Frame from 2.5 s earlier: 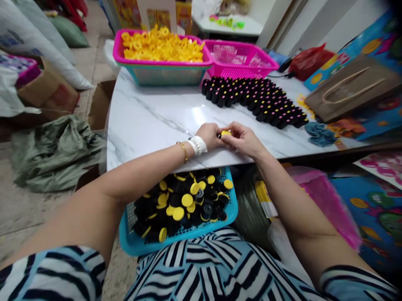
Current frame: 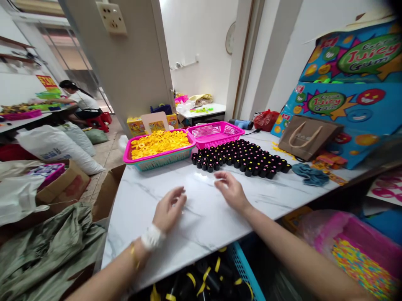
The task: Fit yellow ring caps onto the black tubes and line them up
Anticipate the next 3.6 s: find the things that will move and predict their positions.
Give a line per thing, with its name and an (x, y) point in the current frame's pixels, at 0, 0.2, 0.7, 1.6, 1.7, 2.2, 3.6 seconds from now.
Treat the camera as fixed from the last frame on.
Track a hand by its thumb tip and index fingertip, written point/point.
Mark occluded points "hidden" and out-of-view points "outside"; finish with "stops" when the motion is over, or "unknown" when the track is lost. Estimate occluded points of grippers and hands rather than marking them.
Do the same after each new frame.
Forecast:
bunch of black tubes with colored tips: hidden (205, 162) (208, 162) (208, 165) (209, 165) (211, 171) (214, 171)
left hand: (184, 196)/(184, 190) (186, 154)/(187, 159) (197, 154)/(191, 152) (194, 145)/(205, 155) (195, 145)/(206, 154) (197, 151)/(210, 159) (209, 166)/(206, 158)
right hand: (215, 184)/(215, 177) (216, 159)/(222, 158) (212, 162)/(219, 158) (213, 158)/(215, 158) (213, 158)/(215, 158) (217, 158)/(215, 160) (217, 152)/(214, 159)

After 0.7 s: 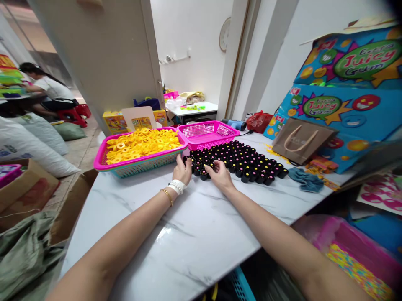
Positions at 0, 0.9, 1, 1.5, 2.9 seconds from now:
bunch of black tubes with colored tips: (202, 166) (202, 169) (202, 169) (205, 177) (209, 177)
left hand: (189, 157)/(181, 155) (186, 147)/(198, 158) (187, 147)/(199, 157) (189, 154)/(204, 163) (204, 173)/(200, 162)
right hand: (206, 166)/(213, 161) (208, 162)/(209, 162) (208, 162)/(209, 161) (212, 162)/(209, 164) (213, 156)/(208, 163)

